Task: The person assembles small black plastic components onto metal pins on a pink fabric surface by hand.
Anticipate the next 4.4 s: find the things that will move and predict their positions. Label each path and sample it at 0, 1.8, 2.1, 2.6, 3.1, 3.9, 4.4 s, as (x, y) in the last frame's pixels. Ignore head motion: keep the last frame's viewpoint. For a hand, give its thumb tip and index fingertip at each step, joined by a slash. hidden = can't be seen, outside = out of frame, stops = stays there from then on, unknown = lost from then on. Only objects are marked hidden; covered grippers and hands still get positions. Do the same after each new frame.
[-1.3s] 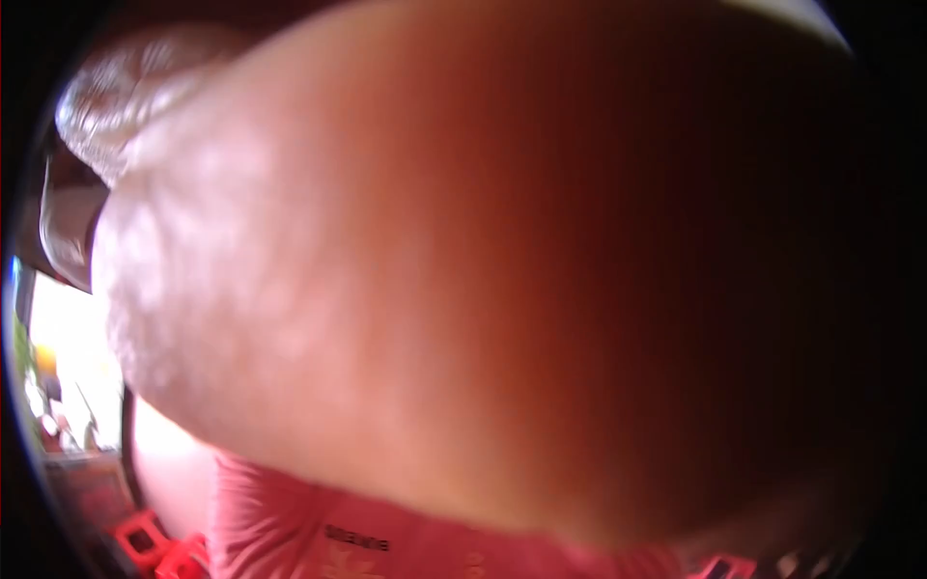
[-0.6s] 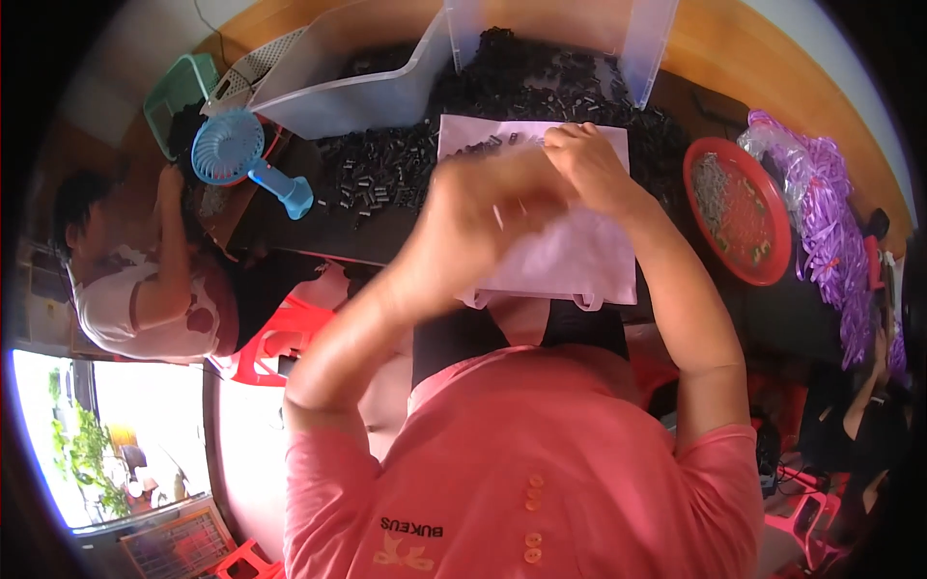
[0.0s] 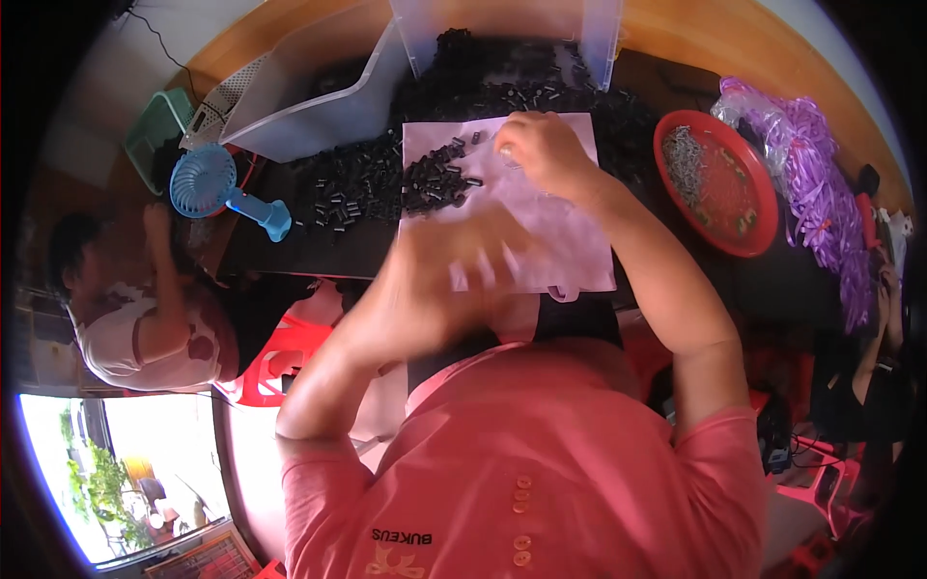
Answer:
small black plastic component: hidden (495, 143) (487, 143) (485, 144) (488, 146) (420, 217) (425, 213)
left hand: (491, 284)/(512, 258) (492, 147)/(487, 142) (480, 142)/(479, 134) (487, 152)/(480, 143) (489, 153)/(485, 147) (408, 214)/(405, 205) (423, 228)/(420, 218)
right hand: (507, 151)/(503, 149) (502, 132)/(495, 133) (500, 134)/(495, 137) (494, 133)/(488, 135) (496, 136)/(494, 135) (466, 204)/(451, 202) (454, 167)/(444, 165)

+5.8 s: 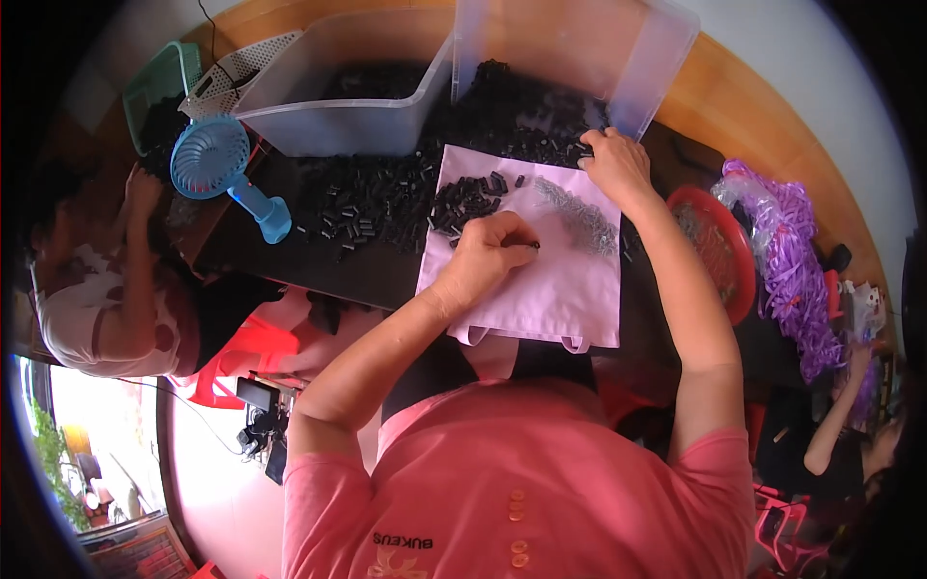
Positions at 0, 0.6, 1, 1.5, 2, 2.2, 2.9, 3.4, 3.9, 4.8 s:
small black plastic component: (532, 245) (529, 243) (533, 243) (531, 243) (492, 203) (493, 203) (507, 209) (512, 210) (513, 214) (494, 211)
left hand: (529, 257)/(530, 246) (530, 254)/(532, 245) (533, 254)/(535, 243) (530, 253)/(532, 243) (493, 211)/(492, 203) (493, 211)/(492, 203) (506, 216)/(508, 208) (509, 221)/(509, 211) (511, 223)/(512, 214) (498, 220)/(498, 215)
right hand: (583, 159)/(583, 141) (532, 131)/(525, 119) (521, 120)/(511, 118) (523, 138)/(508, 143) (542, 183)/(537, 176) (548, 190)/(541, 186) (523, 199)/(520, 196) (525, 208)/(517, 198) (522, 207)/(516, 198) (514, 210)/(498, 203)

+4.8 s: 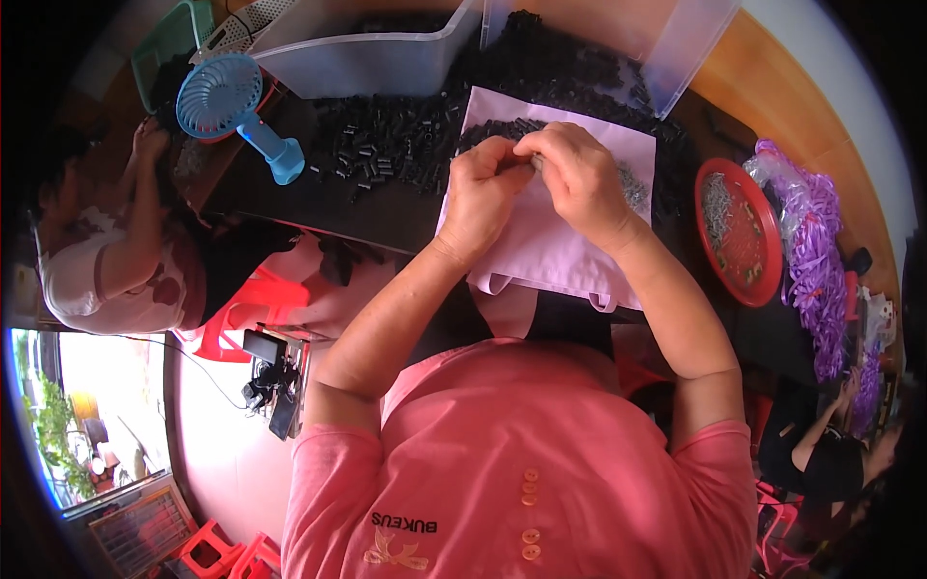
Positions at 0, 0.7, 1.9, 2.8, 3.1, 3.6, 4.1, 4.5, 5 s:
small black plastic component: hidden hidden hidden hidden hidden hidden hidden (551, 135) (563, 153)
left hand: (527, 170)/(527, 165) (528, 157)/(529, 157) (524, 147)/(530, 162) outside (559, 162)/(559, 157) (566, 169)/(566, 160) (589, 117)/(584, 131) (548, 138)/(552, 129) (562, 164)/(561, 152)
right hand: (546, 159)/(530, 149) (537, 166)/(531, 141) (535, 168)/(544, 150) (618, 83)/(619, 73) (612, 120)/(611, 119) (609, 129)/(607, 129) (601, 131)/(595, 124) (616, 122)/(609, 124) (590, 147)/(587, 156)

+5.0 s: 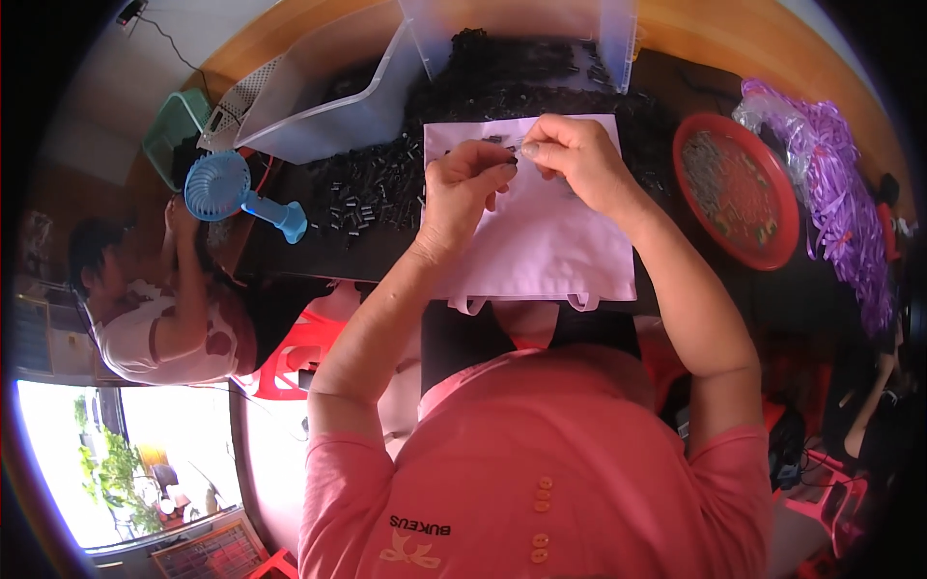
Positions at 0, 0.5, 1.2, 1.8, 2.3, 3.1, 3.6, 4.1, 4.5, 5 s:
small black plastic component: (511, 161) (514, 173) (499, 167) (504, 204) (505, 207) (490, 191) (504, 201) (489, 198) stops
left hand: (511, 171)/(510, 160) (513, 185)/(514, 173) (504, 183)/(499, 173) (506, 214)/(506, 207) (509, 213)/(508, 204) (490, 202)/(491, 194) (500, 213)/(499, 202) (492, 207)/(490, 202) stops
right hand: (529, 148)/(531, 157) (527, 166)/(537, 172) (527, 174)/(536, 168) (522, 147)/(517, 141) (508, 140)/(510, 136) (496, 181)/(488, 178) (507, 196)/(497, 189) (495, 189)/(492, 188) stops

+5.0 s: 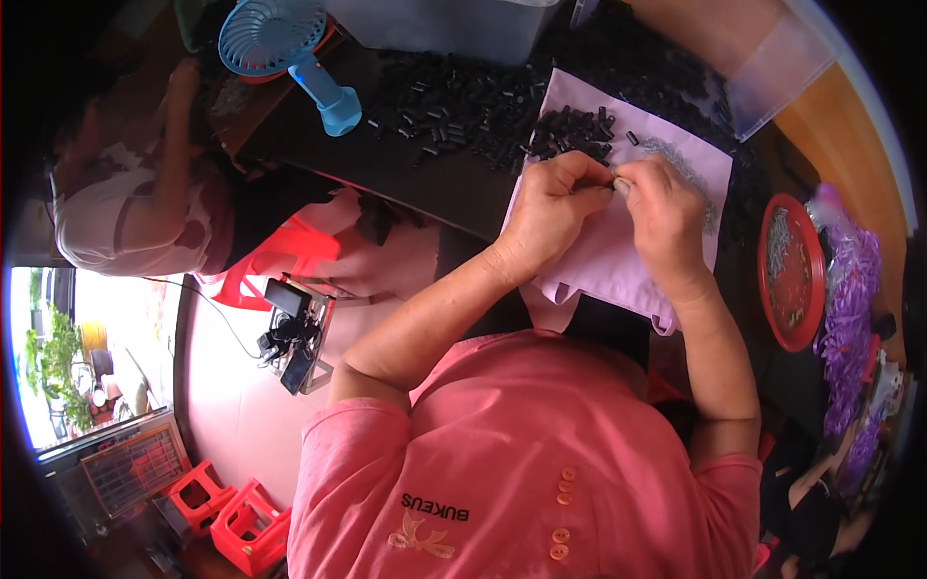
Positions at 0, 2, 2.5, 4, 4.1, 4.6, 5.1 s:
small black plastic component: hidden hidden hidden hidden (641, 127) (645, 159) (637, 162)
left hand: (604, 198)/(608, 189) (589, 52)/(584, 44) (630, 144)/(628, 138) (618, 123)/(627, 115) (636, 134)/(642, 126) (641, 164)/(641, 157) (632, 168)/(634, 160)
right hand: (630, 184)/(626, 175) (684, 133)/(688, 128) (681, 135)/(684, 134) (699, 127)/(704, 124) (695, 129)/(698, 124) (655, 152)/(652, 150) (658, 159)/(658, 156)

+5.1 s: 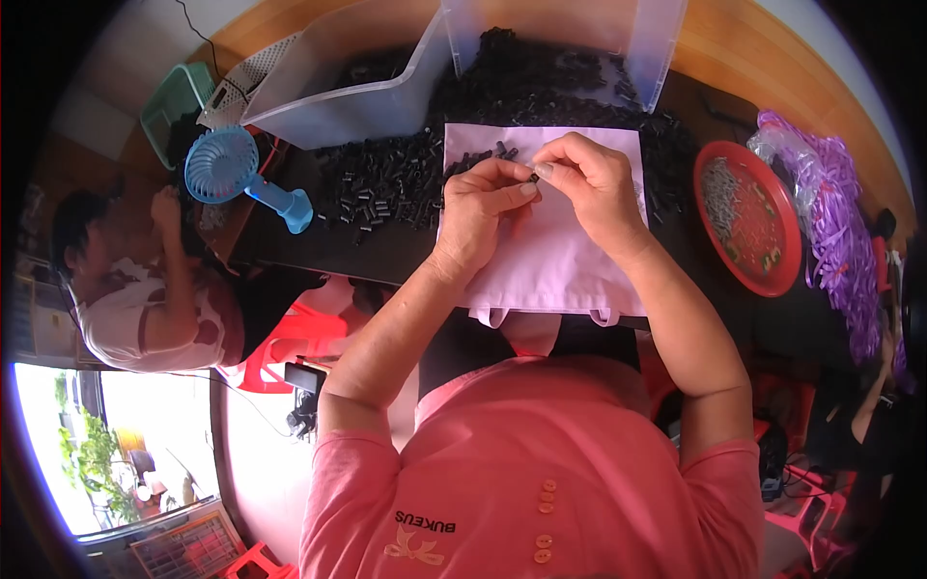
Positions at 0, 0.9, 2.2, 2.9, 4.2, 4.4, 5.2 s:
small black plastic component: (532, 178) (540, 194) (544, 208) (548, 204) (509, 238) stops
handful of black plastic components: hidden hidden (535, 113) (505, 153) stops
left hand: (528, 186)/(529, 177) (536, 202)/(535, 195) (545, 217)/(544, 211) (547, 215)/(547, 207) (507, 251)/(508, 238) stops
right hand: (544, 169)/(542, 166) (559, 183)/(550, 176) (535, 117)/(548, 84) (495, 102)/(489, 94) (565, 186)/(563, 181) (573, 184)/(573, 180) (565, 196)/(560, 194)

